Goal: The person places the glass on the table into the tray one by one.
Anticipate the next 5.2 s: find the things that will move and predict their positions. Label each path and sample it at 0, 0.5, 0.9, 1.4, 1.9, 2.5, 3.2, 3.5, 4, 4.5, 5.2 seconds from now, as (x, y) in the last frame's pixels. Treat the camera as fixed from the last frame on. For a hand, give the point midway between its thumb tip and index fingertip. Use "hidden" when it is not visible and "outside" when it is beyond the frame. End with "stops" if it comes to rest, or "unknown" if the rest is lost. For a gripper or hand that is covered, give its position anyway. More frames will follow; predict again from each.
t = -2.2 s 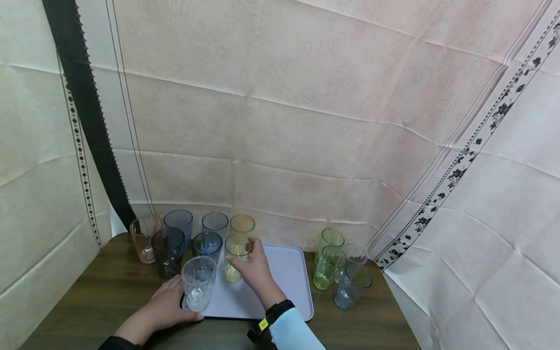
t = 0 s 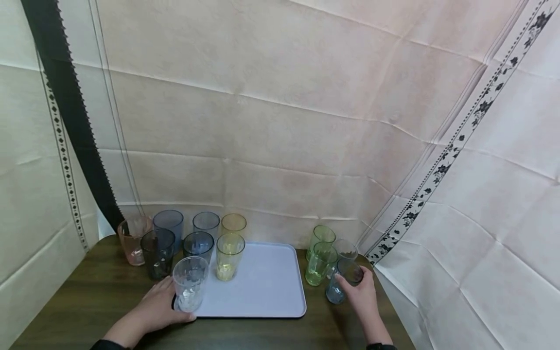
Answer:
light blue glass: (343, 280) (343, 282) (340, 288) (307, 289) (257, 283) (232, 280) (226, 282) stops
right hand: (348, 269) (347, 271) (343, 276) (307, 278) (256, 273) (230, 268) (223, 270) (222, 272) (222, 272) (253, 278) (315, 285)

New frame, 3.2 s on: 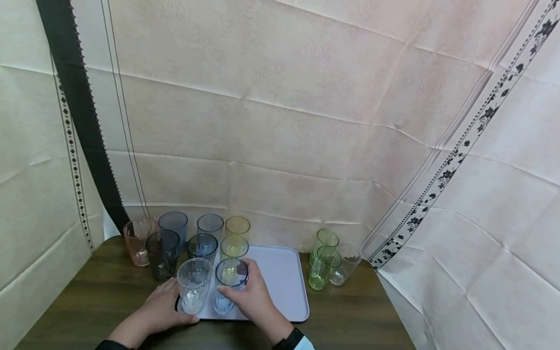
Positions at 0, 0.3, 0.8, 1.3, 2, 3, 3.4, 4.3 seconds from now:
green glass: (324, 268) (324, 268) (324, 268) (324, 268) (324, 268) (324, 265) (324, 265) (313, 260)
right hand: (227, 272) (226, 274) (226, 274) (256, 281) (318, 289) (327, 261) (327, 261) (315, 254)

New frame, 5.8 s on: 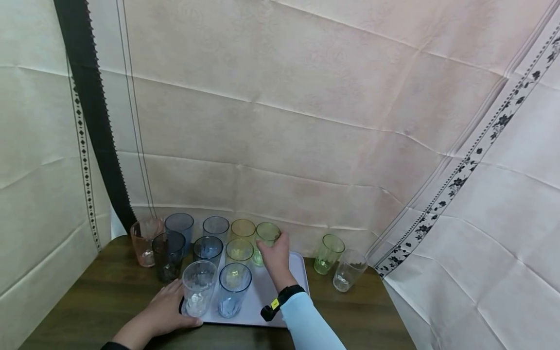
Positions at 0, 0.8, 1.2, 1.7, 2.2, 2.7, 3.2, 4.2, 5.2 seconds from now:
clear glass: (349, 270) (349, 270) (349, 270) (349, 270) (349, 270) (349, 270) (351, 270) (344, 275) (295, 272)
right hand: (266, 235) (268, 236) (268, 236) (297, 258) (335, 279) (358, 269) (355, 260) (347, 266) (295, 261)

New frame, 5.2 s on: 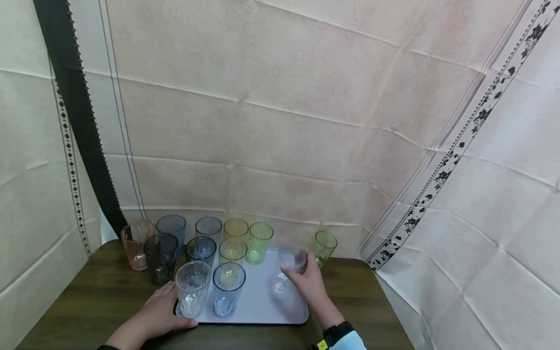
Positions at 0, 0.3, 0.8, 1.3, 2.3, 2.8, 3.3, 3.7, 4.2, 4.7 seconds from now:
clear glass: (288, 268) (271, 267) (262, 265) (257, 266) stops
right hand: (289, 258) (271, 256) (262, 255) (260, 256) (275, 257) (315, 260) (327, 242) (325, 242) (325, 243) (324, 251)

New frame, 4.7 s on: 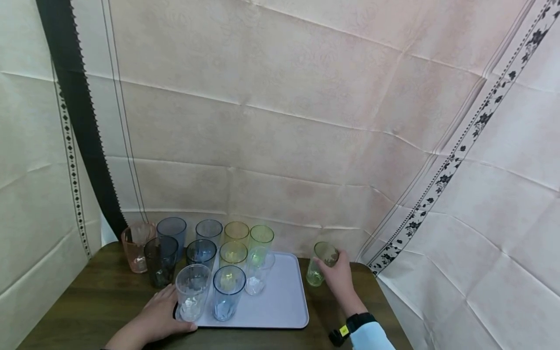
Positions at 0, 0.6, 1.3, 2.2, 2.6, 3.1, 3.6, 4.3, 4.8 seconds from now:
green glass: (321, 262) (318, 282) (296, 290) (259, 295) (259, 295) (259, 296) stops
right hand: (325, 254) (321, 271) (297, 280) (260, 286) (260, 286) (259, 286) (261, 286) (296, 293) (303, 303)

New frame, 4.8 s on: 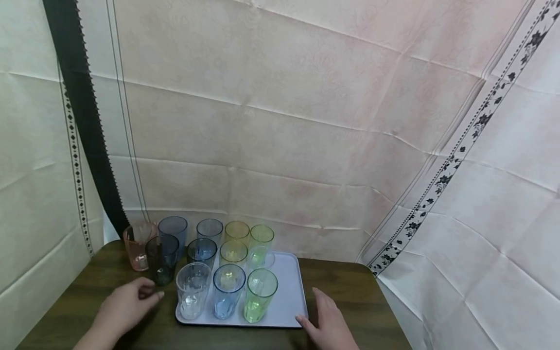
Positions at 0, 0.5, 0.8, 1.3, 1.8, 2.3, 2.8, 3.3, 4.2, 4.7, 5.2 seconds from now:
dark gray glass: (163, 260) (163, 257) (163, 257) (149, 268) (153, 291) (208, 313) (243, 321) (246, 323) (290, 316) (291, 277) (286, 253)
left hand: (160, 288) (155, 252) (156, 251) (143, 258) (151, 278) (204, 301) (237, 312) (231, 309) (157, 294) (156, 297) (156, 301)
right hand: (302, 303) (304, 309) (306, 311) (310, 311) (306, 304) (277, 307) (249, 316) (250, 316) (294, 306) (294, 270) (288, 245)

